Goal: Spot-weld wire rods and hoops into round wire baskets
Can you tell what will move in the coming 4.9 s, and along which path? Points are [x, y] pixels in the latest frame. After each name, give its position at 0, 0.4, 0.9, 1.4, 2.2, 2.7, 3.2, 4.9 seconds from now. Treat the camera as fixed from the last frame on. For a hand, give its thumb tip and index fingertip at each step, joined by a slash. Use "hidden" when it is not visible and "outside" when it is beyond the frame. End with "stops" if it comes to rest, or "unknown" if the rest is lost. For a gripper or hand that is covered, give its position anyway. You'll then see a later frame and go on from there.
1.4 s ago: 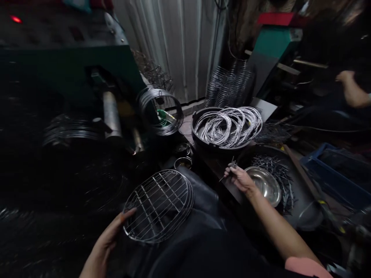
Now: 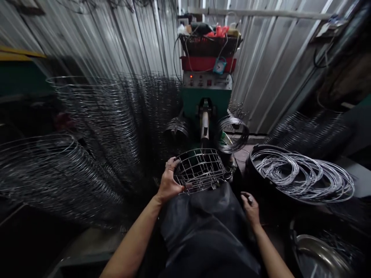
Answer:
round wire basket: [199, 170] [201, 181] [200, 186] [201, 188] [200, 171] [201, 170] [202, 169] [199, 159]
bunch of short wire rods: hidden [235, 202] [232, 201] [234, 198] [207, 169] [206, 173] [205, 174] hidden
left hand: [191, 184]/[180, 160] [196, 188]/[196, 165] [198, 195]/[199, 163] [196, 204]/[188, 174] [198, 179]/[194, 158] [200, 174]/[197, 157] [199, 175]/[197, 158] [200, 156]/[196, 147]

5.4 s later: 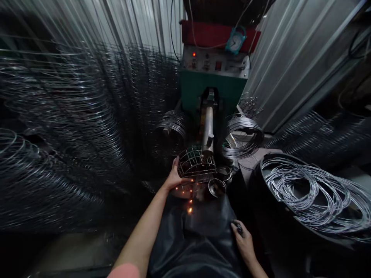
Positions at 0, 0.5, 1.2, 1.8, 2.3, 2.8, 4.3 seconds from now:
round wire basket: [197, 177] [196, 186] [198, 192] [198, 180] [198, 174] [199, 166] [199, 191]
bunch of short wire rods: [239, 228] [221, 218] [205, 197] [206, 182] [217, 182] [235, 211] [206, 198]
right hand: [233, 222]/[232, 221] [216, 224]/[210, 222] [203, 200]/[199, 194] [202, 183]/[199, 183] [210, 181]/[211, 174] [234, 207]/[234, 205] [208, 202]/[199, 196]

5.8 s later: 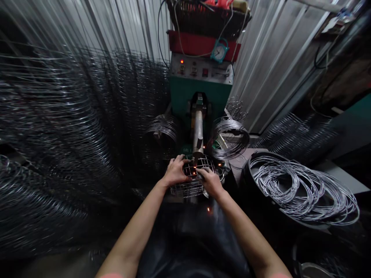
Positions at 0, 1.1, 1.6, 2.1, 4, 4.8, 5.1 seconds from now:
round wire basket: [194, 176] [187, 168] [191, 193] [195, 188] [189, 169] [190, 192] [191, 192]
bunch of short wire rods: [202, 174] [227, 216] [199, 189] [197, 192] [232, 206] [197, 193] [196, 197]
left hand: [190, 179]/[190, 161] [178, 177]/[166, 158] [184, 199]/[182, 175] [187, 193]/[186, 172] [183, 181]/[169, 162] [188, 198]/[188, 174] [188, 197]/[189, 173]
right hand: [199, 177]/[197, 171] [222, 214]/[221, 212] [194, 197]/[192, 197] [198, 195]/[191, 192] [228, 206]/[228, 202] [192, 201]/[190, 191] [198, 198]/[190, 195]

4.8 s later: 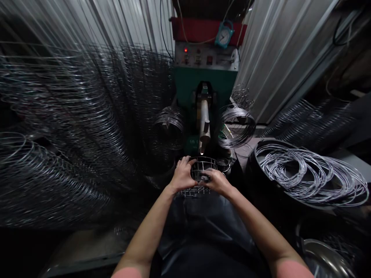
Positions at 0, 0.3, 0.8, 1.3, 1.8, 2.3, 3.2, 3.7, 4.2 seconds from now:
round wire basket: [198, 176] [199, 177] [199, 173] [199, 168] [199, 160] [200, 161] [200, 171] [203, 167] [196, 173]
bunch of short wire rods: [205, 177] [204, 181] [202, 175] [204, 167] [222, 181] [225, 211] [223, 165] [213, 145] [209, 157]
left hand: [197, 182]/[196, 160] [197, 181]/[196, 160] [195, 175]/[194, 156] [197, 168]/[195, 151] [197, 160]/[194, 144] [198, 162]/[195, 147] [197, 159]/[194, 149] [195, 145]/[194, 145] unknown
right hand: [201, 184]/[198, 175] [206, 182]/[198, 179] [203, 176]/[199, 175] [203, 167]/[200, 167] [216, 181]/[216, 180] [219, 210]/[221, 216] [218, 164]/[215, 164] [206, 146]/[208, 149] [204, 157]/[208, 161]

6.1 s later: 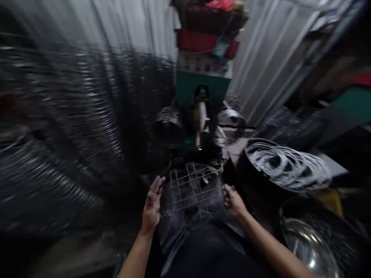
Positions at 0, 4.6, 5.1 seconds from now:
round wire basket: [191, 192] [205, 198] [205, 198]
bunch of short wire rods: [227, 193] [324, 161] [266, 173]
large wire hoop: hidden [316, 161] [223, 184]
small wire hoop: hidden [170, 135] [153, 195]
left hand: [150, 191]/[159, 179] [178, 141]/[178, 137] [162, 171]/[160, 171]
right hand: [226, 183]/[225, 189] [317, 156]/[320, 152] [259, 173]/[258, 170]

